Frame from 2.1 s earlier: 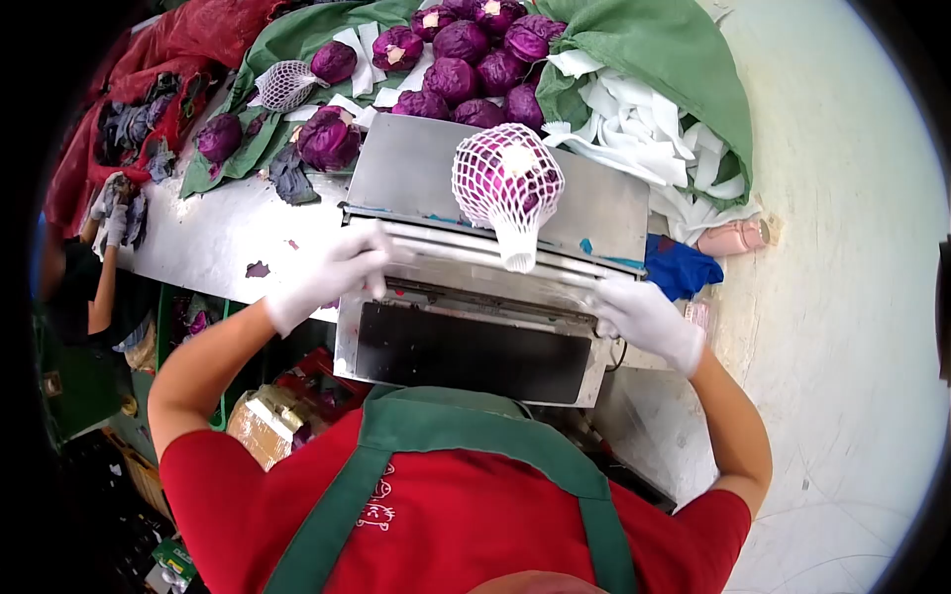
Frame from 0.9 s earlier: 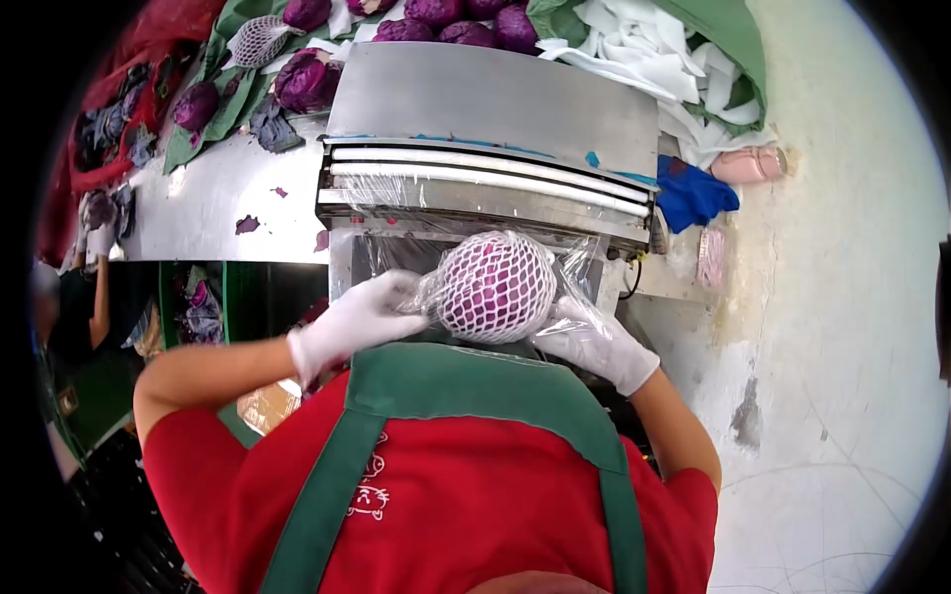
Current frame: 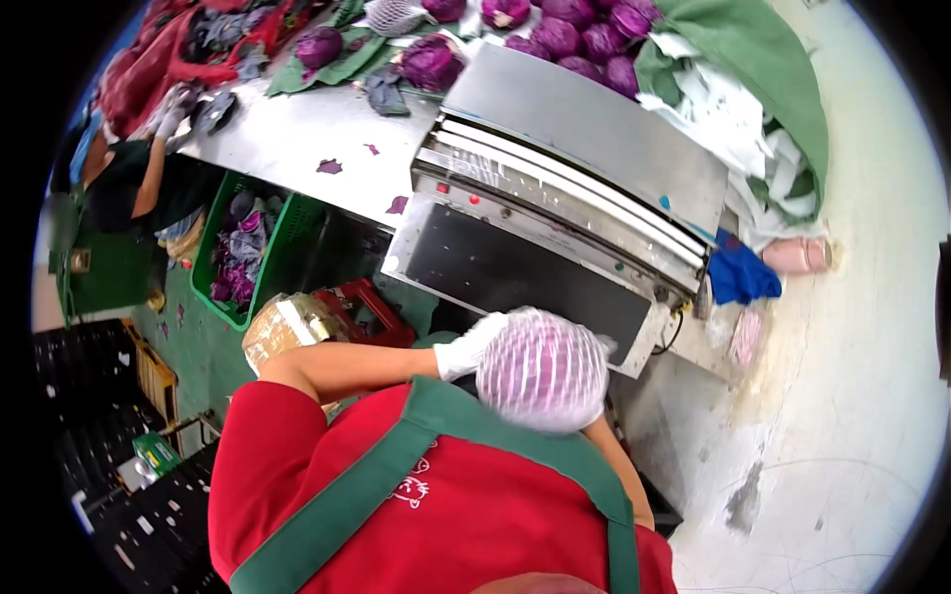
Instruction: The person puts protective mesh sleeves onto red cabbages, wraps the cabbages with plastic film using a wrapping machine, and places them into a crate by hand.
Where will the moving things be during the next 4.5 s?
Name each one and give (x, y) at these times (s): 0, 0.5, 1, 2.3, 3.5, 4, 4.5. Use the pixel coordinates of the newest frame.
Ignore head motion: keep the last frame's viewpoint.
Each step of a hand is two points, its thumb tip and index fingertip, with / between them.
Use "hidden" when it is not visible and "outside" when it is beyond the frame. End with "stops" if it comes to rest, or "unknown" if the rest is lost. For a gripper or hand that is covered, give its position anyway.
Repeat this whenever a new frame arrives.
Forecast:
red cabbage in white mesh sleeve: (542, 370) (668, 465) outside hidden hidden hidden hidden
red cabbage in white mesh sleeve: (394, 12) hidden hidden (423, 5) (617, 126) (617, 126) (595, 243)
left hand: (518, 359)/(533, 357) (557, 220)/(568, 227) (481, 40)/(500, 45) outside (482, 150)/(516, 149) (572, 104)/(603, 40) (586, 155)/(592, 236)
right hand: (575, 336)/(563, 317) (689, 447)/(690, 416) outside/(605, 593) outside (666, 244)/(658, 231) (689, 129)/(677, 102) (636, 246)/(608, 237)

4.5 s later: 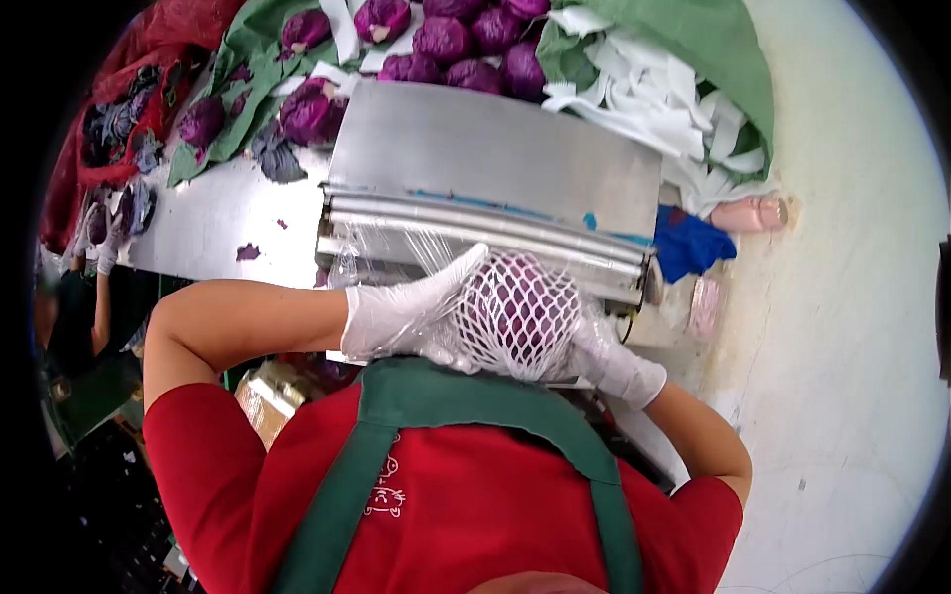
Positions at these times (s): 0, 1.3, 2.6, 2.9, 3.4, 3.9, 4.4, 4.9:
red cabbage in white mesh sleeve: (516, 313) (516, 462) (586, 561) (590, 557) (584, 559) outside outside outside
red cabbage in white mesh sleeve: hidden hidden (598, 520) (628, 490) stops
left hand: (482, 234)/(511, 305) (497, 410)/(517, 418) (580, 540)/(612, 543) (650, 501)/(659, 495) (589, 562)/(602, 552) (612, 535)/(623, 537) (626, 517)/(622, 500) (625, 510)/(642, 502)
right hand: (558, 314)/(531, 290) (532, 409)/(533, 404) (606, 555)/(602, 553) (582, 557)/(616, 554) (590, 576)/(590, 556) outside/(587, 586) outside outside/(580, 589)

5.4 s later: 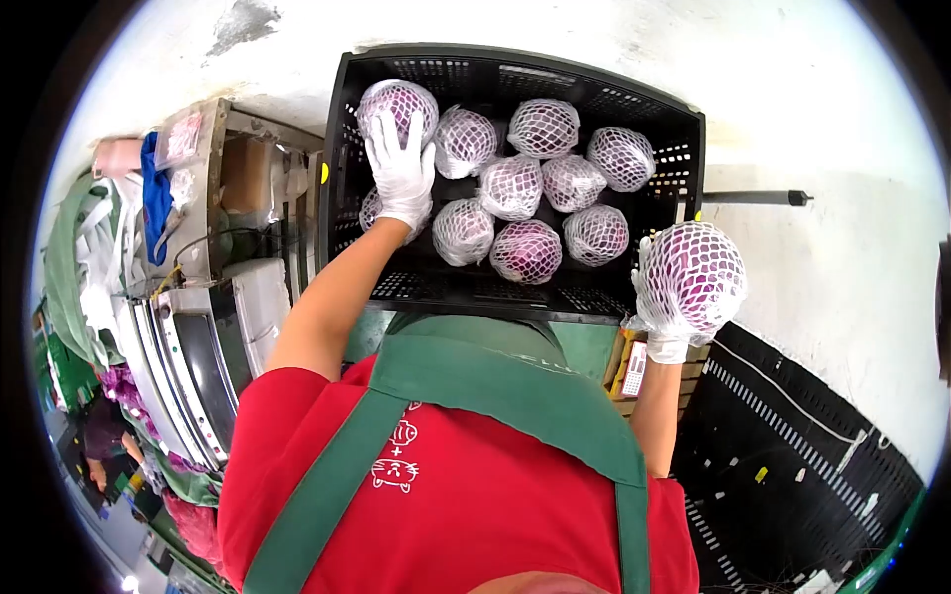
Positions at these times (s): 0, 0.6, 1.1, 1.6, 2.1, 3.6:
red cabbage in white mesh sleeve: (692, 276) (708, 320) (654, 248) (152, 204) (147, 189) (145, 181)
red cabbage in white mesh sleeve: (397, 116) (397, 116) (397, 116) (397, 116) (397, 116) (416, 114)
left hand: (428, 142)/(421, 111) (531, 246)/(542, 186) (600, 292)/(585, 172) (126, 229)/(142, 194) (124, 176)/(125, 201) (413, 89)/(389, 68)
right hand: (703, 276)/(667, 239) (722, 318)/(694, 279) (712, 253)/(671, 220) (460, 119)/(441, 114) (617, 228)/(618, 225) (480, 113)/(494, 94)

